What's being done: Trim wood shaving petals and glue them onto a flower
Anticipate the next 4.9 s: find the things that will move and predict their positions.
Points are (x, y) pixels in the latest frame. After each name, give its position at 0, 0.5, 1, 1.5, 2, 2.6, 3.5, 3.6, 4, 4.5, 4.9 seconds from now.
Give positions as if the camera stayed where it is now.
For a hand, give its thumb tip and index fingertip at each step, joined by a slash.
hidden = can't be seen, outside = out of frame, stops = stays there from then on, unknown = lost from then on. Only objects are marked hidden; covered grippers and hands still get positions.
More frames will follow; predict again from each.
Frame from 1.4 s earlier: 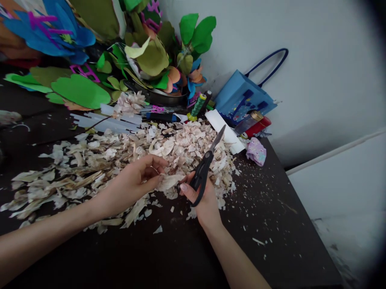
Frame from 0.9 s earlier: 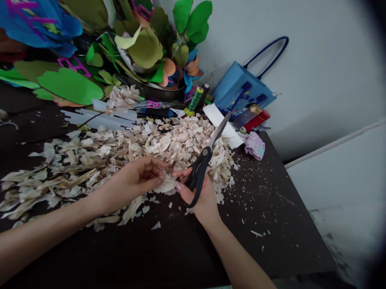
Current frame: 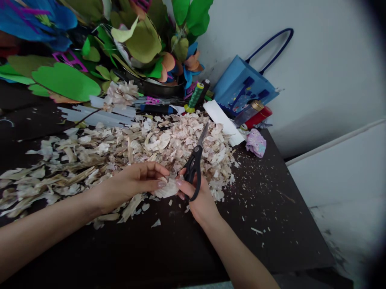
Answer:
black-handled scissors: (196, 159) (201, 157) (199, 157) (197, 158) (200, 157) (187, 162) (160, 180) (160, 180) (162, 178) stops
pale wood shaving petal: (169, 188) (171, 187) (170, 190) (170, 181) (173, 180) (161, 158) (136, 135) (136, 135) (139, 138) stops
left hand: (169, 182)/(168, 177) (170, 185)/(164, 190) (171, 187)/(165, 193) (171, 180)/(166, 185) (171, 184)/(167, 188) (161, 161)/(154, 166) (139, 143)/(136, 146) (140, 144)/(136, 148) (143, 146)/(140, 150) stops
right hand: (175, 181)/(180, 175) (178, 178)/(184, 173) (177, 179)/(182, 174) (172, 182)/(180, 178) (176, 180)/(182, 174) (169, 194)/(175, 185) (150, 213)/(168, 201) (150, 210)/(168, 200) (154, 206)/(168, 204) (157, 198)/(167, 205) (157, 198)/(168, 206)

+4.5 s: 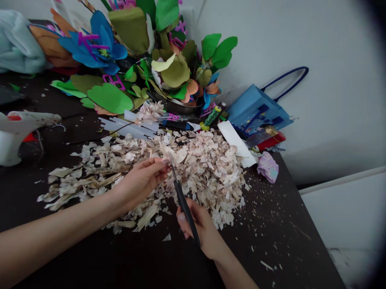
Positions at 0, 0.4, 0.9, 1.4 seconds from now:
right hand: (175, 213)/(181, 220) (176, 213)/(182, 222) (177, 212)/(185, 221) (180, 212)/(190, 220)

